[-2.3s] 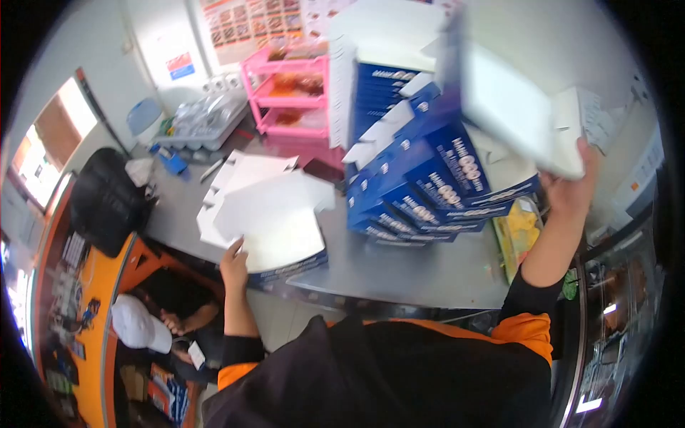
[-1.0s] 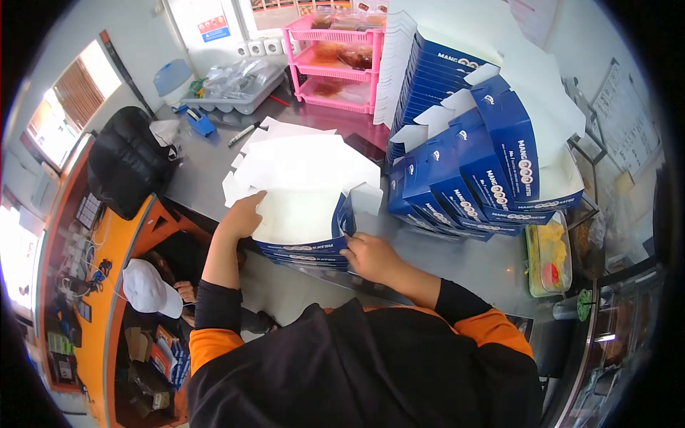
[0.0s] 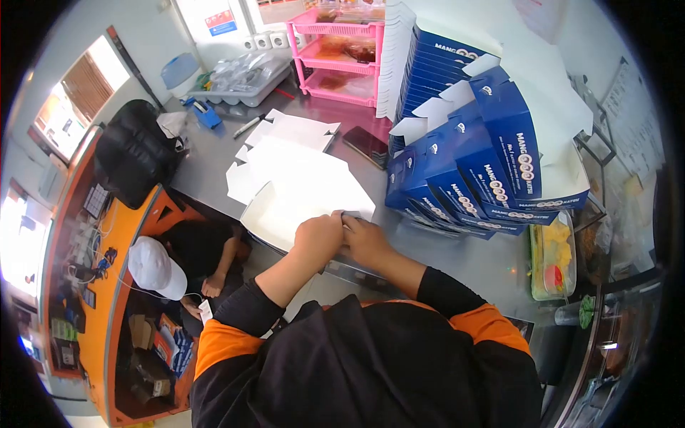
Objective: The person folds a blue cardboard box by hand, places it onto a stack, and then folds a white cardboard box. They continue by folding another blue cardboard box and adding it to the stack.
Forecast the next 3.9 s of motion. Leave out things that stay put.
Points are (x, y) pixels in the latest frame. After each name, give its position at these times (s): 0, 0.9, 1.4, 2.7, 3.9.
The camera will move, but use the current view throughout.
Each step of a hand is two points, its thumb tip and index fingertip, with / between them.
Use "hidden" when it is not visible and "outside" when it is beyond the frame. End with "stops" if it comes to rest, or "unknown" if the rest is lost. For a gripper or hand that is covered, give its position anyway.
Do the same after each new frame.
blue cardboard food box: (300, 203) (314, 198) (315, 194) hidden hidden
blue cardboard food box: (532, 128) (532, 128) (535, 115) (299, 190) (306, 199)
stack of nested blue cardboard boxes: (284, 246) (314, 244) (310, 248) stops
left hand: (335, 236)/(334, 216) (270, 226)/(273, 201) (274, 205)/(267, 184) (252, 193)/(259, 177) (260, 203)/(264, 188)
right hand: (336, 249)/(338, 229) (343, 216)/(341, 197) (518, 146)/(532, 130) (342, 227)/(345, 204) (346, 224)/(352, 188)

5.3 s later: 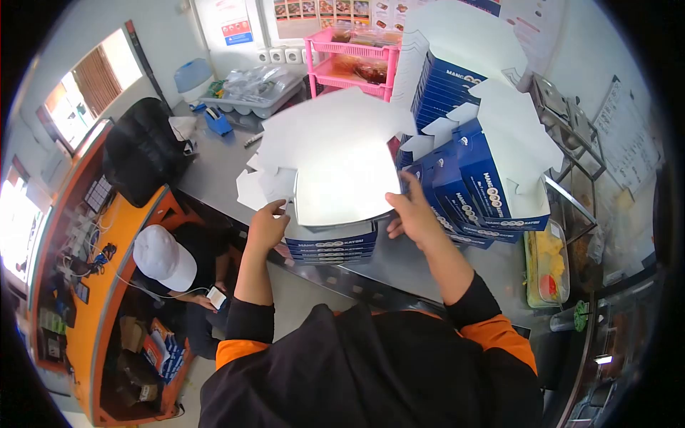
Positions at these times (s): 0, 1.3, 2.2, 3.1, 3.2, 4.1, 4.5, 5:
blue cardboard food box: (342, 171) (326, 200) (323, 198) (320, 199) (320, 201) (334, 192) (343, 188) hidden
blue cardboard food box: (505, 166) (505, 166) (505, 166) (505, 166) (505, 166) (505, 166) (503, 157) (355, 164)
stack of nested blue cardboard boxes: (330, 253) (330, 253) (291, 245) (318, 251) (316, 252) (334, 241) (324, 249) (324, 249)
left hand: (284, 217)/(282, 203) (273, 206)/(281, 182) (355, 235)/(351, 218) (274, 215)/(285, 191) (274, 216)/(285, 193) (298, 226)/(288, 199) (301, 208)/(274, 173) (300, 192)/(287, 165)
right hand: (387, 196)/(399, 177) (363, 244)/(367, 233) (355, 247)/(360, 228) (362, 230)/(349, 214) (360, 233)/(348, 216) (364, 233)/(382, 194) (500, 194)/(503, 184) (394, 232)/(403, 183)

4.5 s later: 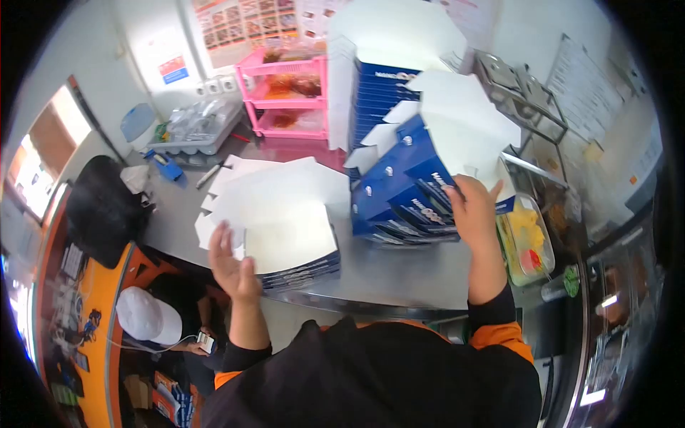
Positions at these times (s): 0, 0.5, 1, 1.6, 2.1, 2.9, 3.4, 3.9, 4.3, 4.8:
blue cardboard food box: (455, 150) (294, 199) (273, 217) (264, 213) (264, 221) (261, 226) (266, 230) (269, 244) (278, 235) (281, 228)
stack of nested blue cardboard boxes: (302, 280) (302, 280) (302, 280) (302, 280) (302, 280) (302, 280) (302, 280) (278, 294) (291, 282) (298, 276)
left hand: (249, 258)/(217, 226) (241, 245)/(227, 215) (238, 235)/(232, 222) (228, 239)/(222, 212) (225, 233)/(229, 227) (218, 233)/(225, 217) (225, 242)/(228, 223) (229, 256)/(231, 238) (252, 269)/(250, 246) (258, 261)/(251, 242)
right hand: (457, 194)/(458, 182) (342, 270)/(337, 222) (323, 209)/(319, 208) (311, 236)/(316, 212) (303, 253)/(314, 220) (305, 260)/(310, 240) (295, 246)/(303, 214) (313, 258)/(305, 234) (321, 244)/(321, 219) (327, 243)/(327, 214)

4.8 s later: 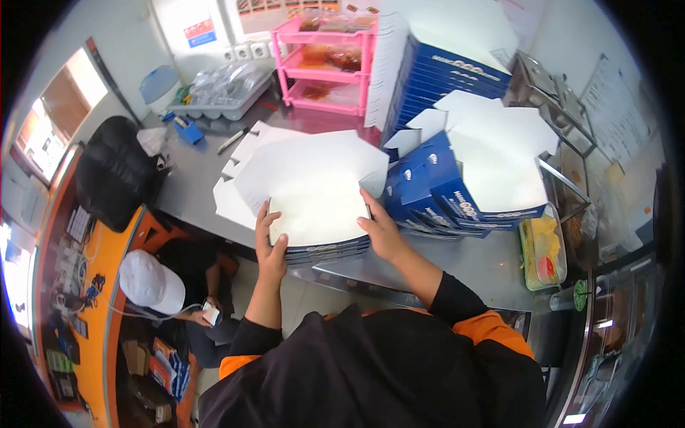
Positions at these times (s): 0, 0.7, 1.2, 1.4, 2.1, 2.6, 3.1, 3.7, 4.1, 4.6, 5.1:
blue cardboard food box: (317, 203) (344, 204) hidden hidden hidden hidden hidden hidden hidden hidden hidden
blue cardboard food box: (495, 169) (501, 170) (389, 201) (344, 191) (303, 195) (298, 197) (306, 205) (307, 204) (324, 192) (330, 214) (326, 213)
stack of nested blue cardboard boxes: (327, 256) (325, 270) stops
left hand: (287, 236)/(280, 214) (357, 234)/(346, 209) (334, 220)/(316, 169) (283, 199)/(279, 174) (251, 208)/(256, 195) (248, 206)/(252, 193) (282, 199)/(268, 190) (344, 219)/(341, 202) (282, 189)/(269, 168) (276, 238)/(276, 204) (279, 234)/(277, 206)
right hand: (361, 223)/(363, 193) (535, 216)/(533, 210) (456, 259)/(472, 221) (419, 212)/(438, 163) (358, 232)/(357, 207) (351, 239)/(352, 227) (353, 264)/(354, 241) (351, 250)/(350, 226) (358, 228)/(359, 215) (359, 237)/(355, 219) (539, 176)/(558, 173)

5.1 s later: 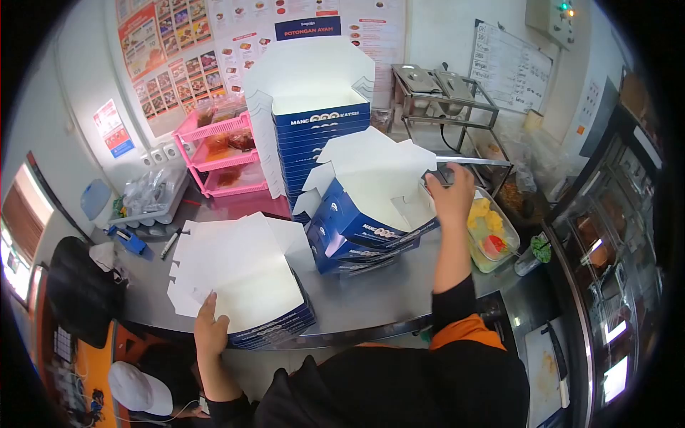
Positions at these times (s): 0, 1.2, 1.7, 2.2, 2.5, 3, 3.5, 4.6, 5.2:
blue cardboard food box: (383, 193) (253, 261) (242, 257) (234, 281) (235, 285) (238, 294) (238, 273) (240, 279) (240, 279)
blue cardboard food box: hidden (389, 206) (389, 206) (389, 206) (389, 206) (389, 206) (389, 206) (389, 206) (293, 214)
stack of nested blue cardboard boxes: (274, 333) (274, 333) (274, 333) (274, 333) (274, 333) (274, 333) (265, 322) stops
left hand: (222, 318)/(214, 295) (215, 313)/(193, 281) (208, 288)/(197, 273) (197, 305)/(193, 281) (195, 308)/(194, 283) (202, 315)/(199, 294) (213, 305)/(210, 282) (198, 313)/(195, 292) (187, 279)/(199, 277)
right hand: (430, 177)/(449, 165) (318, 272)/(313, 219) (287, 254)/(289, 245) (290, 299)/(287, 286) (289, 310)/(288, 294) (274, 303)/(269, 287) (278, 270)/(270, 251) (412, 199)/(431, 181) (341, 219)/(343, 209)

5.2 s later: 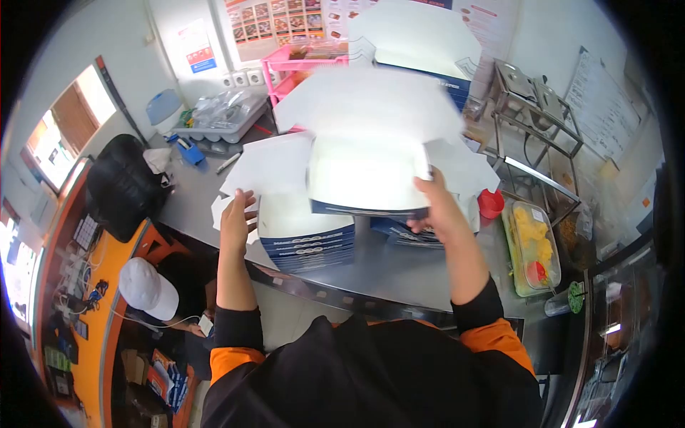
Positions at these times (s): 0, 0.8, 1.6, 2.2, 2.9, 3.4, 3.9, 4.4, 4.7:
blue cardboard food box: (369, 160) (288, 198) (283, 207) (285, 208) (304, 201) (304, 201) hidden hidden hidden
blue cardboard food box: (462, 182) (462, 182) (462, 182) (462, 182) (419, 173) (310, 160) (297, 194) (289, 198) (288, 205)
stack of nested blue cardboard boxes: (310, 255) (310, 255) (278, 267) (282, 262) stops
left hand: (240, 191)/(252, 194) (241, 212)/(250, 193) (241, 201)/(249, 184) (238, 210)/(250, 192) (261, 219)/(259, 202) (252, 175)/(263, 144) (252, 197)/(256, 189) (243, 200)/(248, 179) (240, 199)/(247, 191)
right hand: (418, 178)/(419, 172) (336, 237)/(337, 216) (312, 249)/(320, 214) (320, 235)/(326, 223) (404, 226)/(392, 218) (363, 177)/(392, 115) (332, 221)/(349, 195) (329, 243)/(332, 233) (324, 245)/(332, 233)

